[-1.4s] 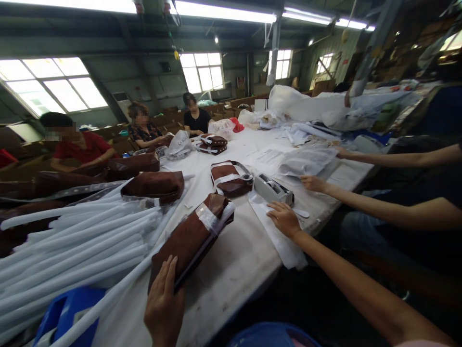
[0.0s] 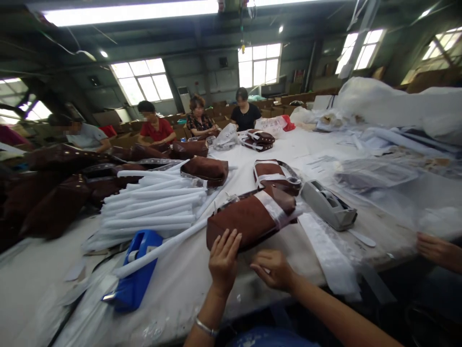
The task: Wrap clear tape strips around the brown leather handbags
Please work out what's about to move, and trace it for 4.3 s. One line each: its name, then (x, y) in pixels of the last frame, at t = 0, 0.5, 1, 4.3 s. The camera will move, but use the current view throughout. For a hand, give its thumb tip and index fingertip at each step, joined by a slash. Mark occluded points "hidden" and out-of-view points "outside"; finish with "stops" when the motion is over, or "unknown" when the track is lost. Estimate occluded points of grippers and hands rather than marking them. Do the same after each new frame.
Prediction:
brown leather handbag: (249, 219) (257, 235) (252, 236) (261, 236)
left hand: (229, 248)/(241, 235) (245, 261)/(254, 250) (247, 260)/(252, 250) (247, 264)/(254, 253)
right hand: (250, 264)/(245, 265) (231, 219)/(226, 221) (228, 219)/(225, 220) unknown

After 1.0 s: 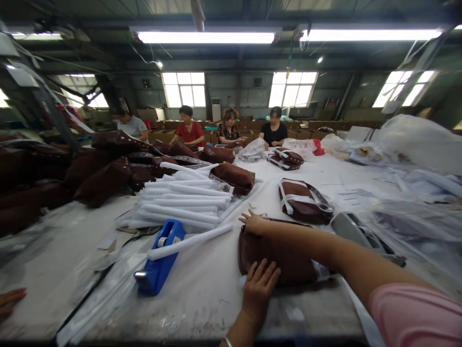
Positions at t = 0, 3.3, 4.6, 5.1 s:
brown leather handbag: (282, 254) (292, 257) (293, 259) (294, 261)
left hand: (274, 279)/(281, 270) (273, 283)/(283, 273) (264, 288)/(275, 276) (269, 288)/(282, 279)

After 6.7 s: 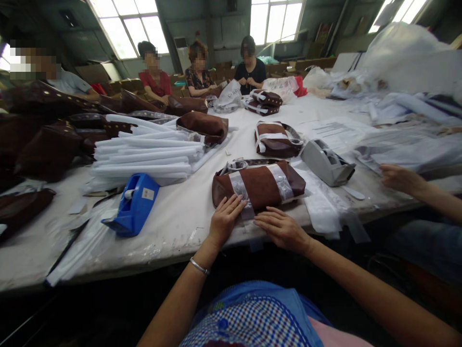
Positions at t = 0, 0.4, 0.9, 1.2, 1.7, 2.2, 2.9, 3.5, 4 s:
right hand: (266, 228)/(251, 223) (266, 227)/(255, 219) (254, 211)/(246, 211) (256, 216)/(247, 217) (253, 216)/(247, 216) (256, 220)/(250, 219) (253, 216)/(248, 216) (264, 239)/(250, 233) (262, 232)/(251, 232)

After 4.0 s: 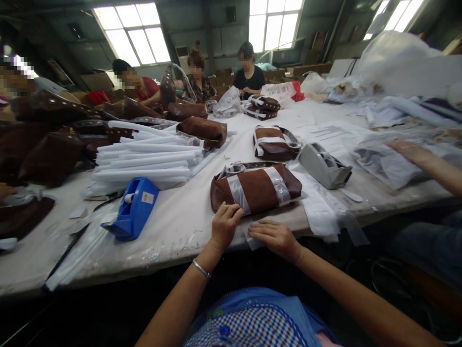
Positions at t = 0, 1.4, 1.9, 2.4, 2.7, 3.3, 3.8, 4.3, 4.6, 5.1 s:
brown leather handbag: (256, 189) (251, 187) (252, 186) (252, 186) (251, 187) (249, 188) (243, 189) (245, 187) stops
clear plastic wrapping strip: (238, 194) (238, 193) (239, 194) (238, 193) (238, 194) (237, 195) (238, 198) (236, 194) (235, 192) (224, 195)
piece of clear tape: hidden hidden hidden (348, 177) (352, 187) (247, 211) (234, 201) hidden hidden hidden
left hand: (239, 214)/(245, 211) (231, 216)/(243, 205) (232, 215)/(243, 205) (232, 215)/(243, 205) (233, 216)/(242, 205) (232, 217)/(239, 202) (232, 217)/(240, 204) (232, 218)/(240, 204) (236, 198)/(235, 182) (212, 198)/(204, 188)
right hand: (260, 235)/(248, 235) (332, 157)/(333, 157) (353, 151)/(350, 154) (346, 172)/(344, 176) (357, 186)/(349, 188) (255, 213)/(257, 214) (238, 197)/(239, 193) (245, 150)/(249, 151) (277, 176)/(279, 169) (283, 170)/(274, 178)

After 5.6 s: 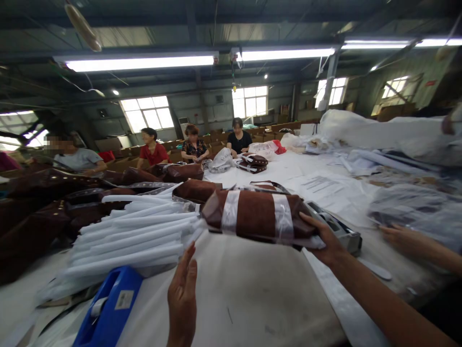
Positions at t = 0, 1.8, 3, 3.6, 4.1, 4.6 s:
brown leather handbag: (256, 215) hidden (241, 181) stops
brown leather handbag: (195, 191) (229, 158) (230, 290) (231, 284) (227, 281) (224, 276)
left hand: (194, 261)/(192, 246) (192, 111)/(198, 128) (200, 345)/(217, 299) (208, 334)/(227, 291) (223, 323)/(230, 300) (222, 318)/(230, 297)
right hand: (297, 215)/(294, 211) (283, 225)/(261, 223) (259, 318)/(239, 290) (255, 312)/(238, 297) (255, 303)/(235, 303) (252, 312)/(235, 306)

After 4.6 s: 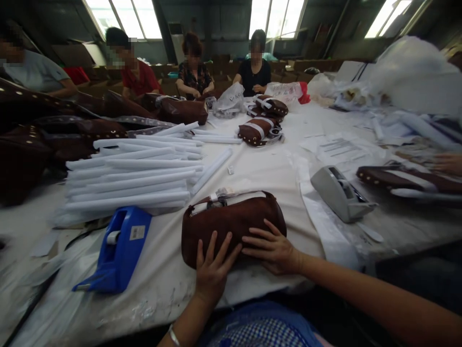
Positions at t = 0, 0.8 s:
left hand: (231, 259)/(240, 246) (225, 251)/(226, 228)
right hand: (259, 257)/(244, 253) (237, 237)/(228, 221)

